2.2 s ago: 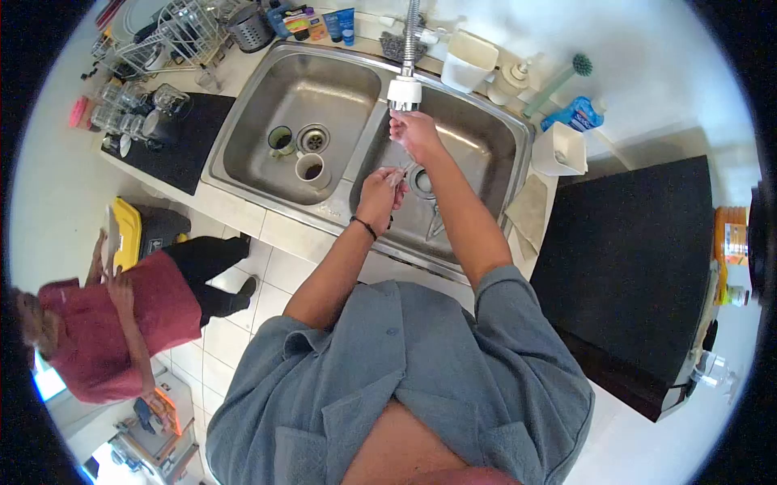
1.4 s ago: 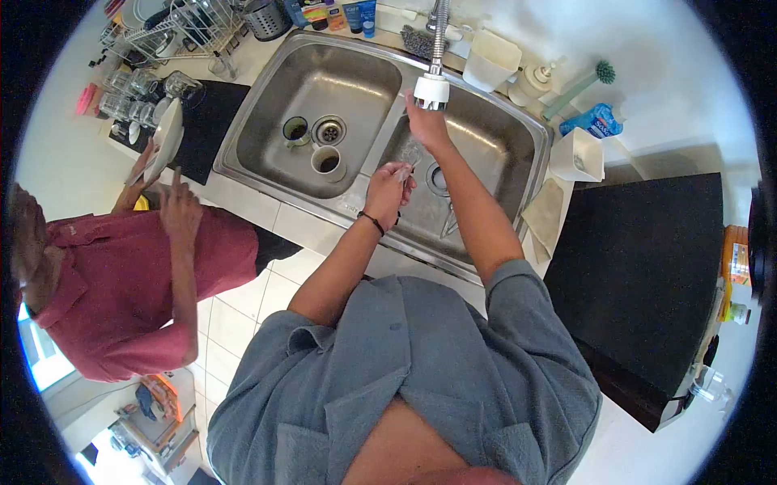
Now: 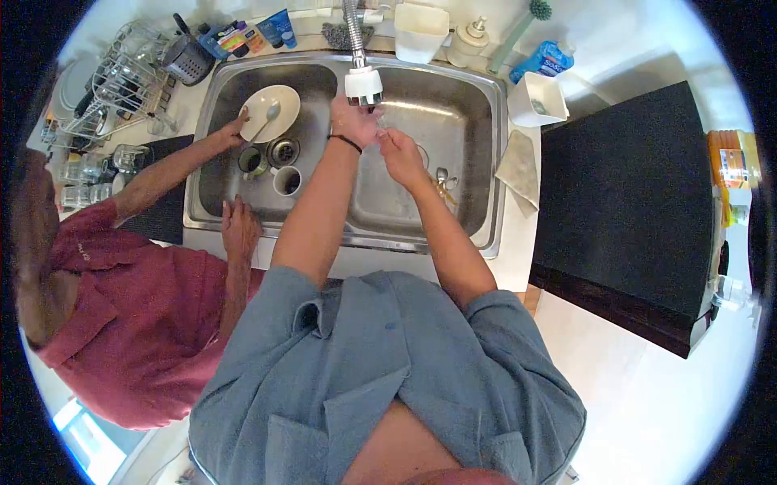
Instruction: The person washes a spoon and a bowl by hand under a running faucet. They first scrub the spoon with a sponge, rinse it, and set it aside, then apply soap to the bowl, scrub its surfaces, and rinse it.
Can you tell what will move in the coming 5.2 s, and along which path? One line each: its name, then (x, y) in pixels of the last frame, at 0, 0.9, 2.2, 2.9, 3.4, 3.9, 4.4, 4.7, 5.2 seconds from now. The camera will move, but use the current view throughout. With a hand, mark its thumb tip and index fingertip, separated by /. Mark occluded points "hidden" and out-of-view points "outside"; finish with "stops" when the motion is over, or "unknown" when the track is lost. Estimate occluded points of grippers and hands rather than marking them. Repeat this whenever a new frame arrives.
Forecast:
thin metal utensil with black ends: (381, 131) (373, 129) hidden (376, 146) (406, 152) (462, 183) (521, 171) (501, 165) (473, 178)
left hand: (353, 82)/(367, 78) (370, 91)/(375, 89) (360, 110)/(377, 103) (387, 110)/(383, 122) (388, 122)/(384, 126) (460, 156)/(455, 154) (489, 130)/(493, 141) (481, 128)/(493, 137) (466, 136)/(470, 140)
right hand: (382, 131)/(380, 144) (380, 123)/(374, 138) (357, 109)/(368, 91) (378, 154)/(380, 151) (419, 171)/(422, 169) (477, 198)/(478, 201) (522, 182)/(523, 174) (507, 185)/(506, 179) (477, 194)/(477, 194)

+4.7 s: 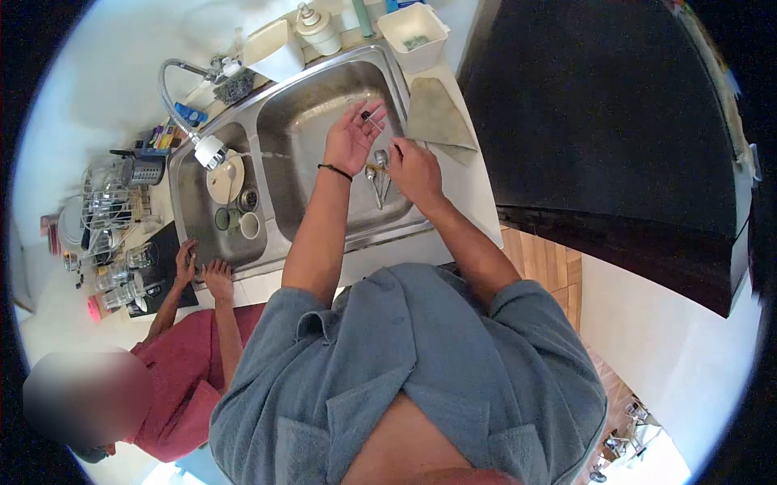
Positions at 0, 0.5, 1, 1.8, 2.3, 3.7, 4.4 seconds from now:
thin metal utensil with black ends: (379, 131) (367, 157) (322, 192) (135, 187) hidden hidden hidden
left hand: (345, 106)/(366, 106) (339, 123)/(351, 121) (306, 173)/(307, 165) (239, 244)/(221, 240) (243, 244)/(226, 237) (250, 243)/(235, 237) (329, 211)/(326, 203)
right hand: (396, 148)/(397, 141) (377, 171)/(382, 170) (316, 186)/(323, 182) (132, 199)/(136, 188) (101, 161)/(102, 153) (249, 125)/(240, 129) (349, 185)/(355, 186)

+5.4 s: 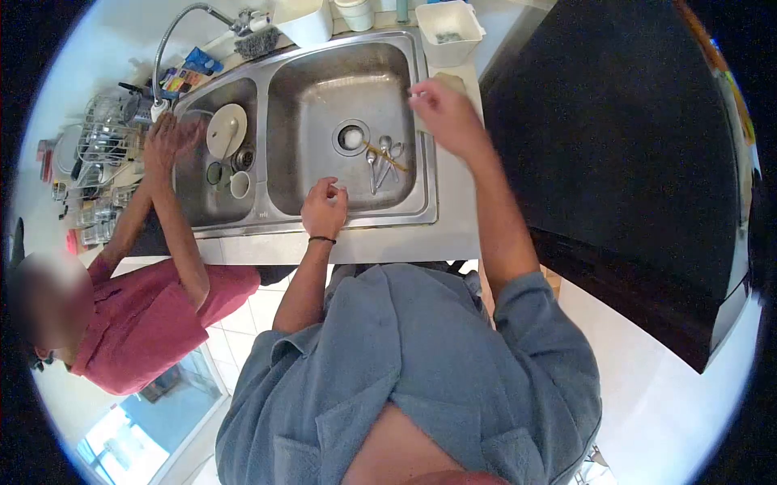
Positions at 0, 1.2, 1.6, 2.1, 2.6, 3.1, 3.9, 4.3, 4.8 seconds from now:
metal spoon: (371, 169) (371, 162) (363, 154) (354, 158) (354, 156) (350, 138) (357, 142) (355, 146) (342, 137)
soapy yellow sponge: (448, 38) hidden hidden hidden hidden (358, 63) (372, 123) (369, 134) (348, 124)
left hand: (341, 190)/(335, 183) (368, 160)/(360, 159) (360, 154)/(354, 151) (358, 160)/(357, 157) (357, 158)/(356, 156) (353, 141)/(356, 134) (356, 149)/(366, 139) (351, 148)/(357, 141) (343, 143)/(350, 143)
right hand: (416, 102)/(416, 94) (442, 41)/(445, 40) (440, 36)/(444, 37) (441, 34)/(441, 35) (439, 32)/(441, 33) (374, 68)/(377, 65) (379, 136)/(373, 120) (377, 138)/(373, 126) (348, 135)/(356, 124)

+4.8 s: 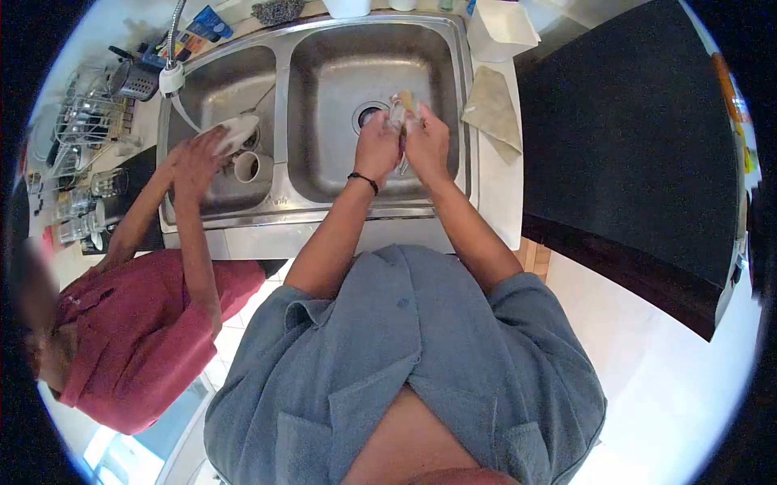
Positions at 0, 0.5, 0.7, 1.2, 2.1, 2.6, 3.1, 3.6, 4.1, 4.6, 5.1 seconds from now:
metal spoon: (392, 120) (382, 127) (372, 127) (367, 118) (370, 129) (372, 127) (370, 138) (360, 130) (358, 129) (379, 133) (378, 126)
soapy yellow sponge: (407, 107) (408, 123) (397, 127) (384, 132) (380, 134) (381, 126) (382, 141) (380, 151) (385, 142) (407, 134) (395, 137)
left hand: (396, 126)/(401, 127) (386, 131)/(394, 129) (378, 137)/(384, 142) (373, 120)/(376, 133) (377, 127)/(387, 125) (374, 114)/(382, 108) (356, 106)/(376, 106) (348, 109)/(362, 105) (351, 99)/(356, 93) (366, 99)/(378, 104) (362, 95)/(378, 109)
right hand: (406, 119)/(410, 108) (411, 121)/(411, 109) (399, 127)/(400, 112) (389, 136)/(389, 120) (385, 143)/(386, 132) (386, 136)/(388, 123) (382, 147)/(383, 133) (385, 159)/(386, 143) (390, 141)/(388, 126) (411, 135)/(410, 120) (402, 145)/(396, 131)

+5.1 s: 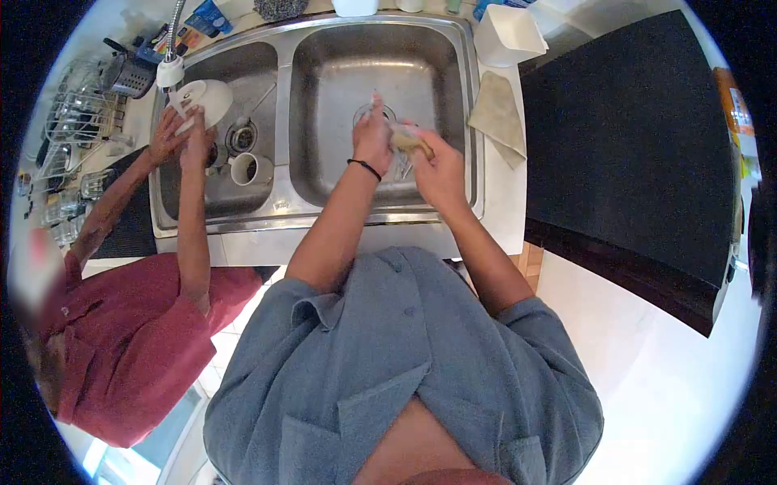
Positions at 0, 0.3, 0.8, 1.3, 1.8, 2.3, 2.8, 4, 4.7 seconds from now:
metal spoon: (387, 129) (377, 135) (387, 111) (398, 131) (400, 130) (385, 110) (373, 123) (388, 123) (421, 117)
soapy yellow sponge: (408, 141) (390, 172) (453, 127) (411, 162) (408, 140) (402, 131) (416, 131) (405, 142) (429, 151)
left hand: (372, 96)/(386, 112) (351, 96)/(370, 108) (363, 93)/(393, 102) (396, 104)/(407, 129) (403, 97)/(417, 119) (381, 97)/(394, 114) (364, 93)/(379, 107) (389, 111)/(386, 117) (417, 106)/(422, 104)
right hand: (414, 150)/(408, 135) (409, 174)/(400, 159) (456, 129)/(455, 117) (414, 151)/(399, 143) (401, 135)/(399, 125) (400, 139)/(404, 123) (408, 139)/(409, 125) (398, 139)/(396, 131) (422, 132)/(414, 133)

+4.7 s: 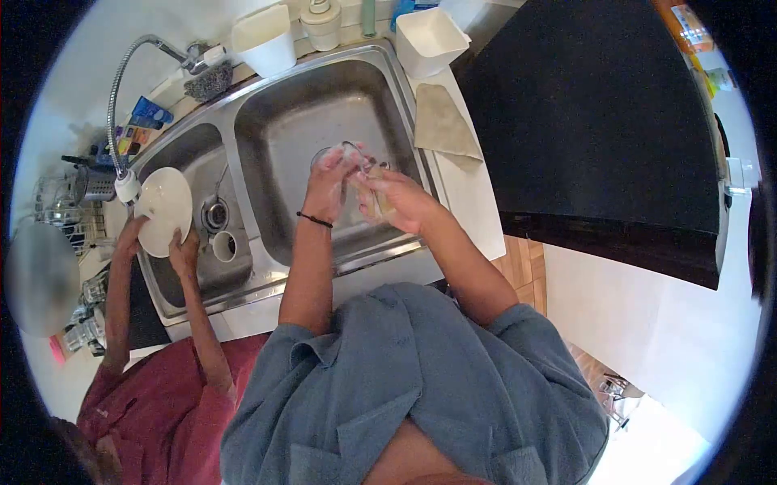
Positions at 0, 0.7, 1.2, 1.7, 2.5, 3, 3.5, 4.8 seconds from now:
metal spoon: (359, 161) (357, 157) (329, 165) (356, 165) (348, 183) (333, 183) (339, 188) (348, 184)
soapy yellow sponge: (376, 193) (384, 187) (365, 182) (375, 145) (369, 152) (349, 167) (366, 144) (378, 146)
left hand: (353, 153)/(358, 147) (339, 138)/(344, 134) (329, 153)/(326, 151) (368, 171)/(371, 168) (349, 187)/(351, 193) (337, 185)/(336, 187) (334, 186)/(335, 193) (347, 185)/(347, 185)
right hand: (363, 178)/(357, 180) (386, 179)/(370, 172) (385, 210)/(361, 186) (390, 169)/(376, 143) (376, 178)/(356, 167) (364, 186)/(344, 178) (373, 158)/(353, 147) (383, 167)/(366, 154)

